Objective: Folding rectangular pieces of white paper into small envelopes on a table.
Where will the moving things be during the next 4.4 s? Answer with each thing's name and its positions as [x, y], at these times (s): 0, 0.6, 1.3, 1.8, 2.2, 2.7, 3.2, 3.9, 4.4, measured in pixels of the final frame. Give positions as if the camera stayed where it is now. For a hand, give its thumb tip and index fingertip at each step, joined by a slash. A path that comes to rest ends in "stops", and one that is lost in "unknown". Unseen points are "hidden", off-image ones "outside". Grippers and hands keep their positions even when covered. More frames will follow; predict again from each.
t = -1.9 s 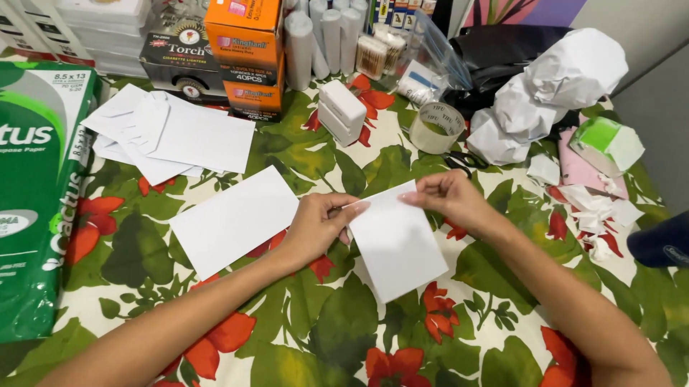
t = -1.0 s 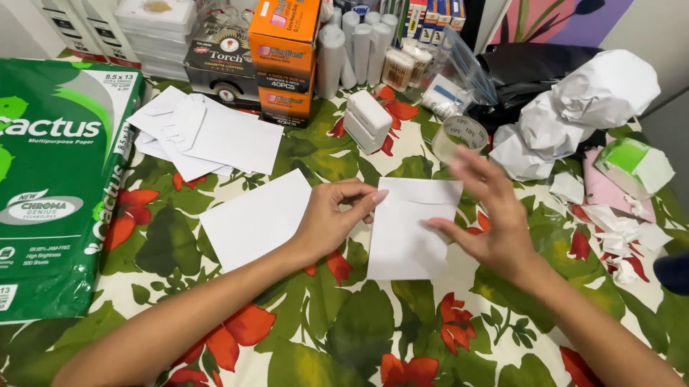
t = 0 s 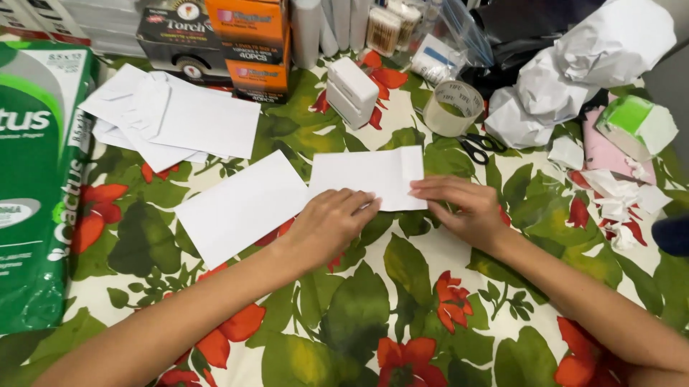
left hand: [359, 209]/[376, 205] [371, 257]/[395, 224] [381, 270]/[397, 227] [386, 265]/[396, 222] [395, 266]/[397, 216] [394, 277]/[393, 216] [394, 272]/[396, 222] [393, 282]/[398, 227] [399, 280]/[398, 214]
right hand: [422, 200]/[414, 198] [415, 226]/[413, 220] [412, 217]/[415, 214] [413, 225]/[410, 218] [406, 211]/[408, 205] [404, 208]/[409, 204] [413, 212]/[412, 207] [409, 205]/[411, 203] [410, 204]/[412, 203]

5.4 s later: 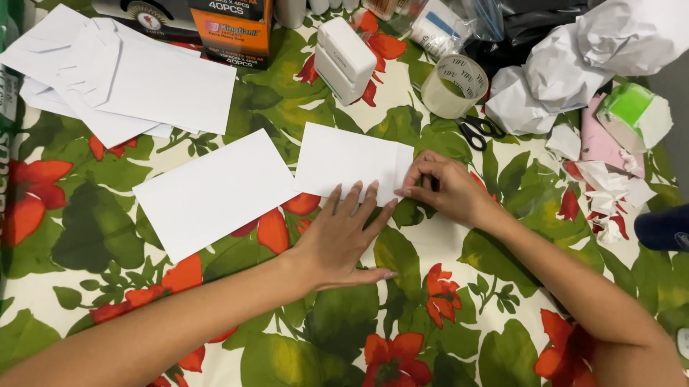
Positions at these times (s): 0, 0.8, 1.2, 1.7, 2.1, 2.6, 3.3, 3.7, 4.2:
folded white paper envelope: [353, 166] [353, 165] [353, 166] [350, 168] [356, 171] [362, 202] [361, 224] [348, 229] [334, 247]
left hand: [395, 277]/[390, 207] [394, 276]/[390, 205] [396, 280]/[396, 204] [395, 273]/[393, 204] [392, 260]/[388, 201] [373, 164]/[378, 162] [376, 165]/[383, 175] [381, 175]/[378, 184] [380, 188]/[376, 196]
right hand: [405, 194]/[408, 193] [436, 225]/[396, 198] [425, 228]/[403, 202] [418, 174]/[421, 160] [401, 161]/[412, 147] [396, 162]/[397, 116] [427, 181]/[415, 191] [416, 189]/[412, 141] [394, 196]/[391, 198]

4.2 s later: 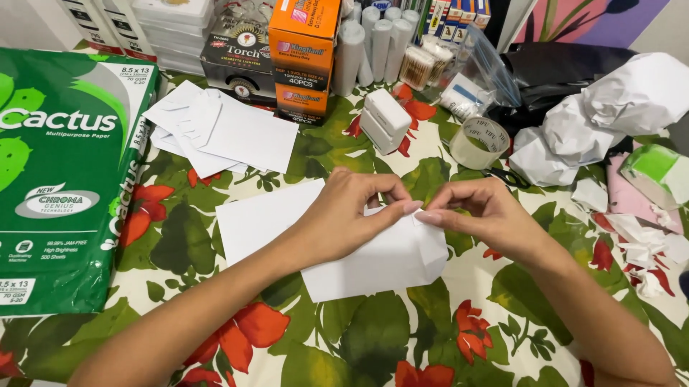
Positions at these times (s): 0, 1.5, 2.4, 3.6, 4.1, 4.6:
folded white paper envelope: [374, 258] [377, 273] [393, 211] [413, 209] [418, 216] [402, 213]
left hand: [413, 208]/[410, 215] [418, 231]/[400, 240] [367, 162]/[367, 171] [397, 190]/[400, 177] [405, 199]/[406, 184] [388, 184]/[396, 191]
right hand: [425, 220]/[422, 223] [422, 251]/[419, 251] [441, 195]/[434, 194] [442, 202]/[447, 156] [453, 190]/[456, 192] [445, 195]/[449, 162]

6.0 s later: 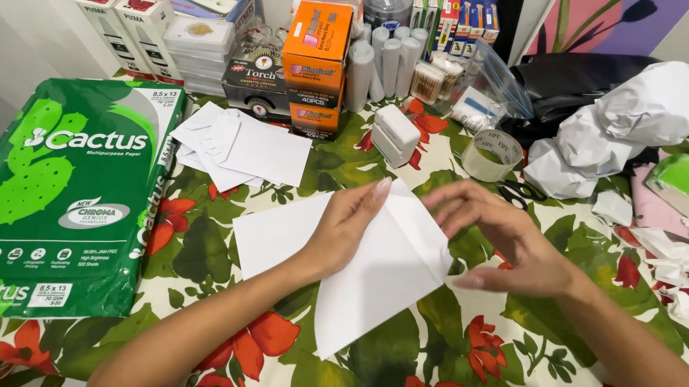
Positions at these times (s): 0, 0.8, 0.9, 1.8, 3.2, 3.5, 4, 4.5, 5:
folded white paper envelope: [379, 269] [425, 291] [430, 284] [409, 258] [442, 258] [445, 261] [448, 277] [454, 269] [443, 249]
left hand: [384, 186]/[379, 223] [414, 254]/[439, 225] [412, 250]/[432, 227] [389, 225]/[382, 215] [406, 218]/[421, 211] [411, 219]/[424, 213] [404, 221]/[416, 208] [414, 228]/[424, 224] [427, 234]/[429, 224]
right hand: [462, 282]/[444, 244] [440, 243]/[434, 246] [441, 240]/[434, 244] [449, 239]/[442, 225] [434, 216]/[425, 199] [443, 215]/[425, 204] [447, 225]/[435, 215] [439, 211]/[422, 201] [455, 226]/[442, 213]

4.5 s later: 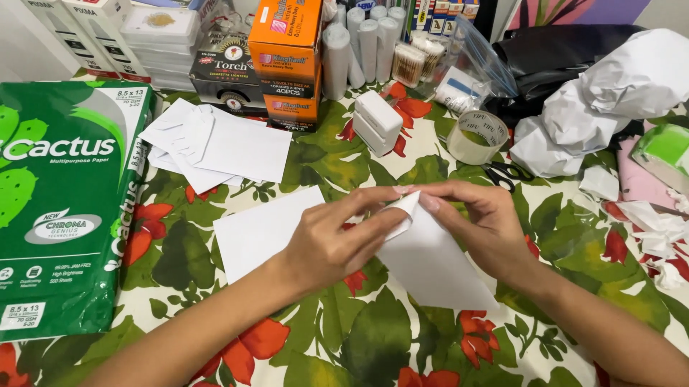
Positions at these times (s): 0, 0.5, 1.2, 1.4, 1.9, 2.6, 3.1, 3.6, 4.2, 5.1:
folded white paper envelope: [434, 260] [422, 240] [413, 263] [408, 268] [411, 272] [423, 214] [399, 213] [401, 252] [377, 243] [376, 256]
left hand: [391, 220]/[402, 215] [404, 226]/[405, 216] [390, 217]/[385, 229] [391, 215]/[380, 236] [388, 217]/[375, 238] [347, 169]/[388, 168] [368, 188]/[380, 160] [371, 211]/[399, 182] [376, 196]/[393, 195] [387, 202]/[389, 217]
right hand: [416, 201]/[399, 191] [434, 215]/[421, 202] [415, 224]/[411, 225] [406, 232]/[408, 232] [394, 257]/[397, 254] [434, 177]/[439, 188] [426, 190]/[450, 149] [430, 209]/[407, 202] [430, 230]/[419, 219] [418, 203]/[413, 209]

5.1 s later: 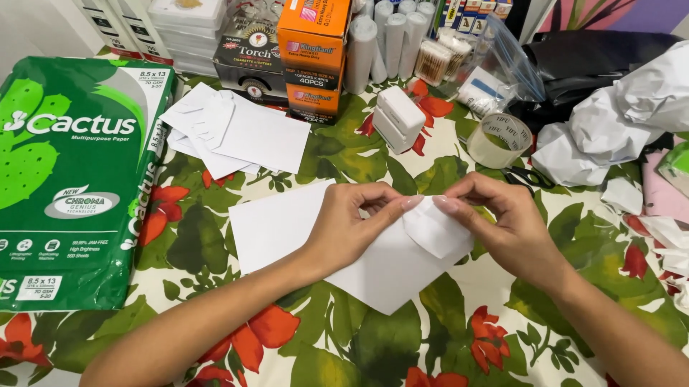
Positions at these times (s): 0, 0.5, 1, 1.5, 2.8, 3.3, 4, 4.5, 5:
folded white paper envelope: [398, 255] [410, 247] [406, 261] [413, 249] [434, 252] [437, 262] [436, 261] [447, 262] [457, 263]
left hand: [415, 201]/[414, 217] [429, 233]/[414, 219] [424, 240]/[414, 233] [431, 228]/[424, 228] [406, 234]/[413, 179] [423, 280]/[417, 222] [416, 266]/[415, 222] [413, 268]/[415, 228] [416, 277]/[419, 239]
right hand: [445, 204]/[438, 210] [434, 206]/[431, 208] [425, 218]/[427, 212] [434, 213]/[434, 204] [452, 211]/[463, 195] [454, 241]/[452, 226] [453, 229]/[447, 227] [449, 230]/[446, 223] [446, 226]/[441, 191]

